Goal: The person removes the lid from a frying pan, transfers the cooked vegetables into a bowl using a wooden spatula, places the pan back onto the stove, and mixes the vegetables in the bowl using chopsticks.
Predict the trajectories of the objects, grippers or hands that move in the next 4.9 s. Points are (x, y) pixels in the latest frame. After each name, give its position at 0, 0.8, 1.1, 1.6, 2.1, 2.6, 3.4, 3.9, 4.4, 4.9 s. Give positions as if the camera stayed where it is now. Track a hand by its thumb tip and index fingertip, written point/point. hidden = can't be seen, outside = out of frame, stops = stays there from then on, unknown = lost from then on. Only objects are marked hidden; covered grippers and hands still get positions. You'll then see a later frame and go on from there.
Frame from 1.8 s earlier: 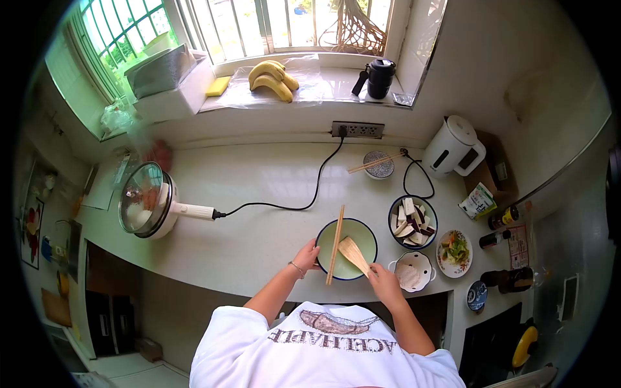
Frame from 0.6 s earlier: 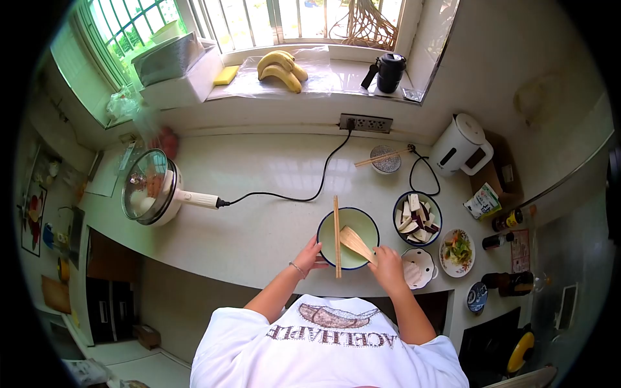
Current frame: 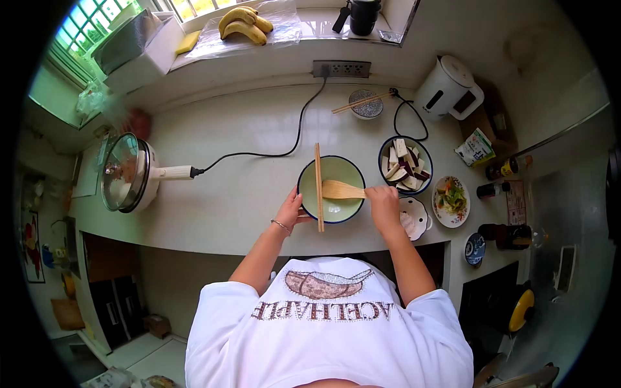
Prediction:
green enamel bowl: (331, 189) (332, 188) (332, 187) (330, 182) (331, 183) (331, 182) (330, 183) (321, 192) (314, 201) (315, 201)
wooden spatula: (349, 191) (335, 192) stops
pair of long wooden chopsticks: (319, 187) (319, 187) (321, 183) (310, 179) (312, 175) (299, 197) stops
left hand: (303, 194)/(302, 185) (305, 205)/(297, 202) (318, 209)/(321, 217) (309, 212)/(311, 222) (314, 207)/(315, 220) (305, 196)/(313, 210) (304, 191)/(305, 180) (293, 200)/(296, 190) (285, 211)/(287, 199) (285, 207)/(286, 198)
right hand: (372, 197)/(368, 193) (360, 217)/(363, 217) (348, 209)/(346, 220) (355, 198)/(356, 206) (351, 203)/(353, 210) (352, 206)/(349, 217) (350, 219)/(354, 214) (341, 222)/(344, 215) (332, 224)/(335, 227) (338, 229)/(342, 222)

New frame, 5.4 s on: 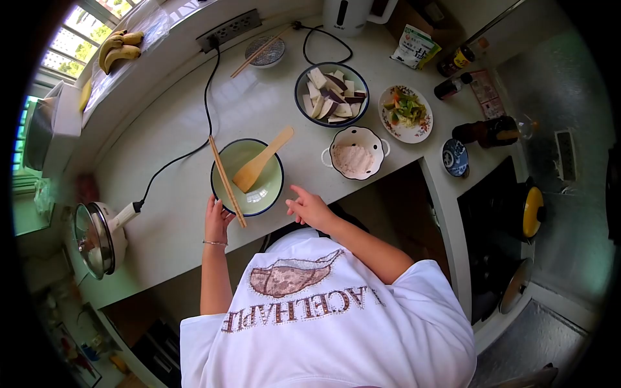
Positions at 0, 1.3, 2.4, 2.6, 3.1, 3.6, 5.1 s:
left hand: (219, 200)/(218, 191) (220, 198)/(223, 189) (227, 226)/(232, 217) (238, 237)/(246, 236) (313, 266)/(310, 270) (441, 315)/(437, 316) (457, 294)/(451, 299)
right hand: (288, 202)/(291, 187) (278, 200)/(288, 180) (286, 234)/(302, 214) (296, 243)/(310, 223) (375, 282)/(385, 258) (452, 336)/(458, 322) (493, 320)/(489, 318)

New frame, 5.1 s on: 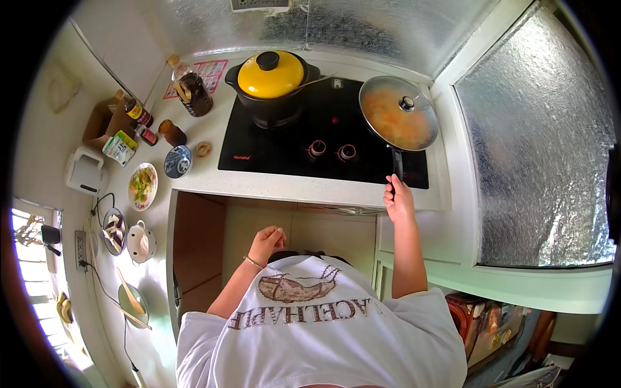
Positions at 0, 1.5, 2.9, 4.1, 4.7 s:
left hand: (280, 228)/(283, 238) (287, 238)/(282, 244) (315, 248)/(312, 255) (315, 243)/(313, 250) (283, 239)/(284, 243)

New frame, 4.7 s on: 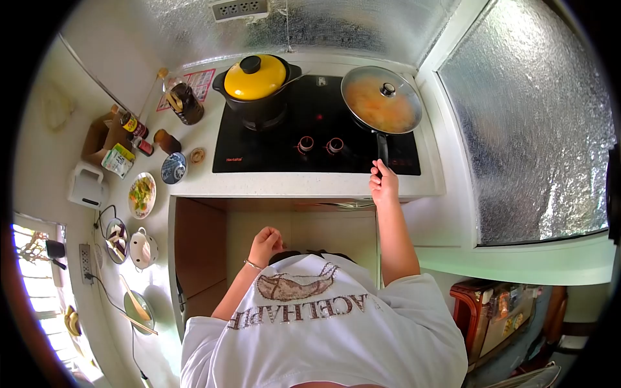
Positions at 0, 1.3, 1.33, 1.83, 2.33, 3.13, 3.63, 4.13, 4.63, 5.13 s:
left hand: (276, 231)/(278, 236) (274, 231)/(276, 236) (273, 231)/(276, 236) (271, 231)/(274, 235) (269, 231)/(271, 236) (239, 228)/(242, 232) (243, 219)/(245, 224) (300, 186)/(302, 192) (389, 151)/(390, 159) (393, 151)/(393, 159)
right hand: (379, 159)/(376, 163) (374, 159)/(371, 162) (375, 159)/(371, 162) (381, 160)/(376, 162) (370, 178)/(363, 178) (328, 145)/(342, 141) (315, 147)/(322, 137) (403, 156)/(407, 152) (435, 138)/(436, 134) (416, 89)/(416, 83)

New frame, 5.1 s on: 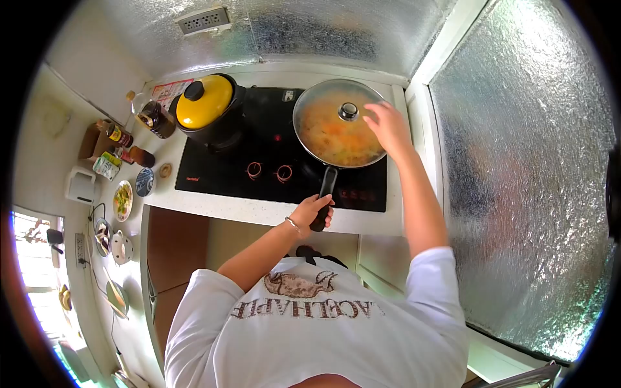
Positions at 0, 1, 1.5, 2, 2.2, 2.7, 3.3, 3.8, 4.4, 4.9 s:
glass lid with black knob: (344, 118) (371, 72) (400, 64) (394, 88) (348, 92) (98, 277) (132, 356) (146, 360) (144, 356) (140, 354)
left hand: (328, 194)/(330, 203) (317, 214)/(325, 216) (310, 217)/(317, 213) (261, 238)/(268, 231) (231, 255)/(239, 247) (163, 354)/(164, 345) outside outside (149, 386)/(150, 382) outside/(152, 387)
right hand: (368, 117)/(370, 108) (385, 62)/(386, 67) (410, 71)/(405, 72) (403, 86)/(389, 84) (327, 101)/(325, 90) (94, 288)/(90, 290) (134, 364)/(131, 363) (140, 362)/(141, 365) (140, 359)/(139, 360) (137, 356)/(137, 358)

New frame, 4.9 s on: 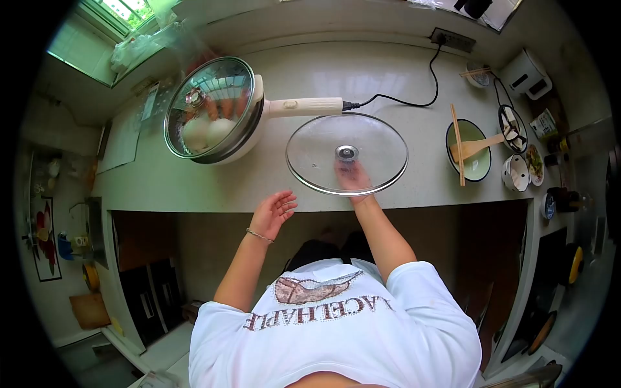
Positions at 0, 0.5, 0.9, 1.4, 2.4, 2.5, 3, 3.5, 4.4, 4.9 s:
glass lid with black knob: (346, 154) (343, 144) (344, 145) (341, 146) (341, 135) (342, 131) stops
left hand: (278, 194)/(289, 194) (287, 195)/(302, 192) (290, 198)/(305, 195) (301, 202)/(321, 196) (303, 201)/(324, 194) (302, 202)/(324, 195) (305, 214)/(323, 210) (372, 229)/(383, 228) (478, 241)/(483, 244) (444, 179)/(445, 178)
right hand: (354, 157)/(348, 155) (351, 147)/(342, 143) (353, 147)/(346, 143) (348, 149)/(338, 147) (358, 151)/(344, 142) (351, 161)/(336, 150) (366, 220)/(343, 217) (434, 256)/(414, 247) (523, 259)/(519, 254) (476, 161)/(478, 162)

